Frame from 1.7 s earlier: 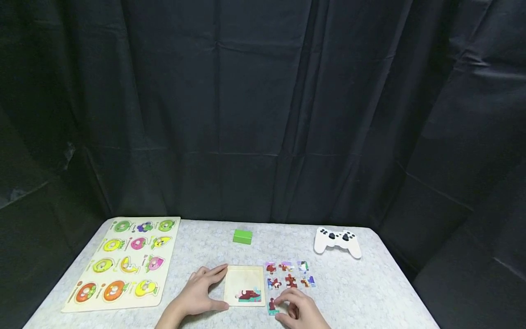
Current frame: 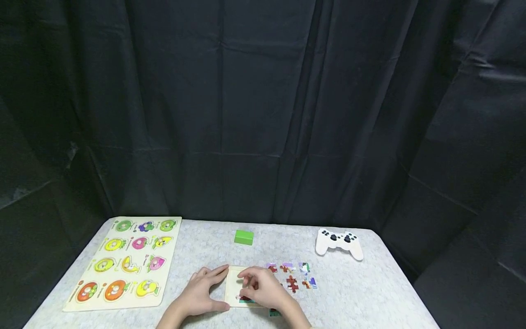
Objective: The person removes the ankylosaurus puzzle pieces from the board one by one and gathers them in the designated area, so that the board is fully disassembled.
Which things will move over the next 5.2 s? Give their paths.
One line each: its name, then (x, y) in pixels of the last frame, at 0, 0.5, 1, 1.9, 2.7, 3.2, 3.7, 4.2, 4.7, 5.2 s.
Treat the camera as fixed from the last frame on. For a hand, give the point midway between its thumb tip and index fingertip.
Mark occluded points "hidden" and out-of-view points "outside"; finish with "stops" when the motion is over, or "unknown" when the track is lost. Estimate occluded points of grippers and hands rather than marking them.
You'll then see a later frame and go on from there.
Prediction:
right hand: (250, 279) (251, 285) (250, 289) (254, 290) (254, 290) (254, 291) (253, 292) (252, 289) stops

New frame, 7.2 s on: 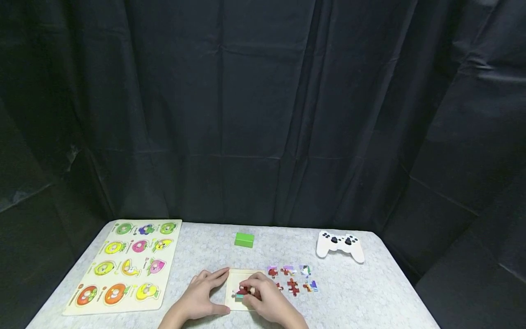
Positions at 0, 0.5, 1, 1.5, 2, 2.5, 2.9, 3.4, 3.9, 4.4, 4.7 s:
red edge puzzle piece with teal strip: (242, 293) (271, 281) (296, 304) (295, 309) (297, 313) (296, 312) (295, 312) (295, 311) (294, 315) (294, 315) hidden
right hand: (251, 284) (277, 275) (302, 297) (303, 301) (304, 304) (303, 303) (303, 302) (303, 302) (298, 293) (276, 282) (265, 283)

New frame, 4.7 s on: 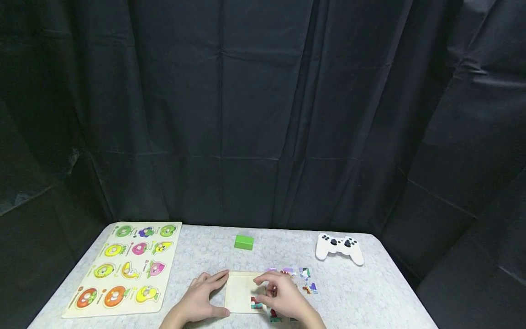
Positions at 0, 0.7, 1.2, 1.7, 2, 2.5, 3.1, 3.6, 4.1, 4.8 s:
teal corner puzzle piece with red patch: (256, 302) (256, 301) (257, 302) (256, 301) (257, 301) (257, 301) (257, 299) (260, 291) (306, 288) (316, 312)
right hand: (265, 285) (261, 295) (262, 297) (263, 297) (264, 296) (264, 297) (264, 291) (269, 284) (308, 282) (321, 305)

